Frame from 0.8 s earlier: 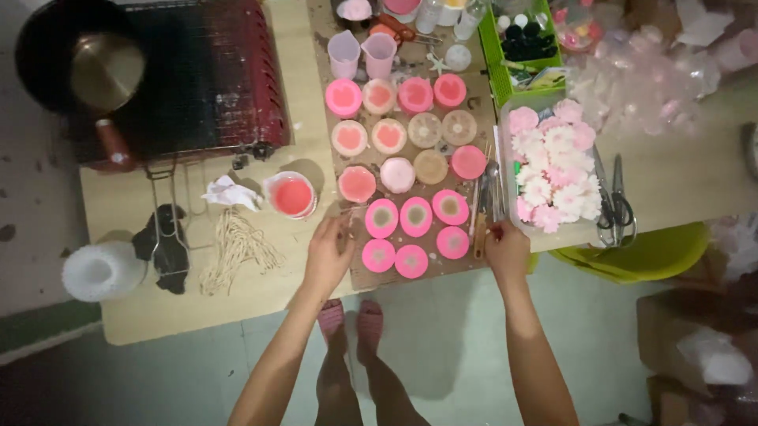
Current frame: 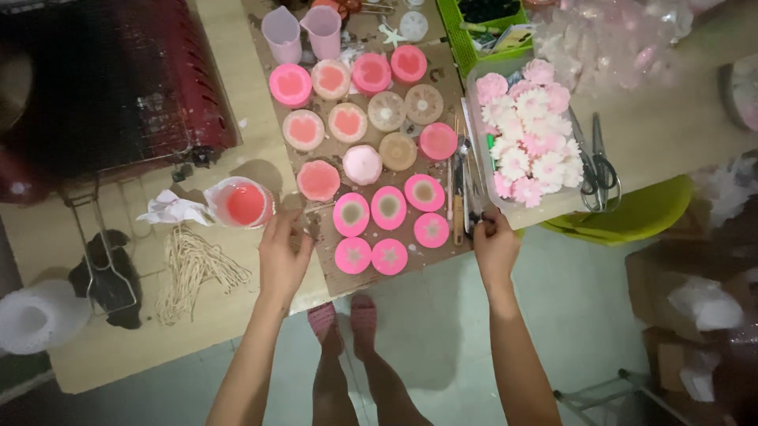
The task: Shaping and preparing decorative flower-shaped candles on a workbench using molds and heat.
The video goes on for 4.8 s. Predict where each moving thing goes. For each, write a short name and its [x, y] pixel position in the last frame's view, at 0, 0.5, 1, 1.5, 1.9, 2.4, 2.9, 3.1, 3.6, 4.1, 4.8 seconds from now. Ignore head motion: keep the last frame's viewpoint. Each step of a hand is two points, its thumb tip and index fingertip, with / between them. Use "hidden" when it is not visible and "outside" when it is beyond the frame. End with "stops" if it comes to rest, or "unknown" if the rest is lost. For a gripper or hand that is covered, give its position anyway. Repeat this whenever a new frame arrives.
thin wooden stick: [450, 189] [450, 189] [450, 189] [452, 187] [454, 183] [464, 193] [401, 253] [366, 279] [292, 240] [292, 231] [293, 221]
left hand: [306, 236]/[299, 213] [320, 238]/[316, 213] [319, 245]/[313, 219] [300, 268]/[294, 244] [299, 276]/[293, 254] [323, 284]/[319, 266] [413, 279]/[419, 267] [357, 275]/[369, 270] [278, 277]/[272, 261] [278, 250]/[273, 239] [285, 241]/[284, 230]
right hand: [483, 223]/[486, 214] [483, 229]/[483, 221] [458, 216]/[461, 214] [455, 207]/[465, 207] [458, 202]/[467, 202] [468, 218]/[478, 231] [426, 307]/[429, 299] [382, 298]/[385, 285] [336, 201]/[337, 174] [332, 199]/[321, 165] [331, 193]/[323, 165]

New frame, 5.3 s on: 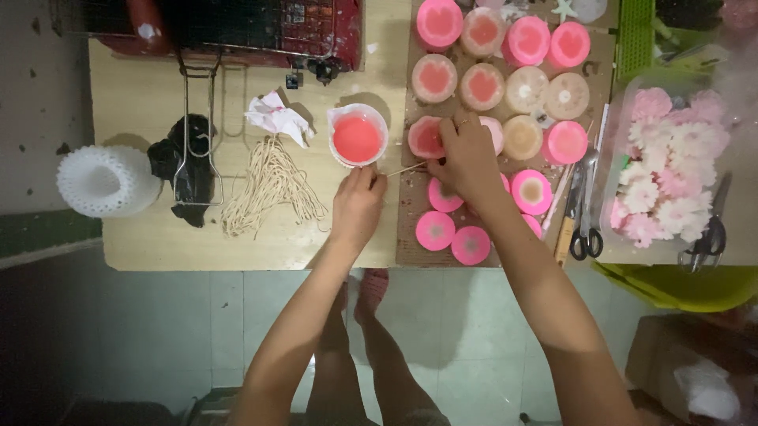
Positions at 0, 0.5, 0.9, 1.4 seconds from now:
left hand: [377, 190]/[380, 183] [404, 190]/[407, 168] [404, 189]/[406, 166] [404, 182]/[406, 160]

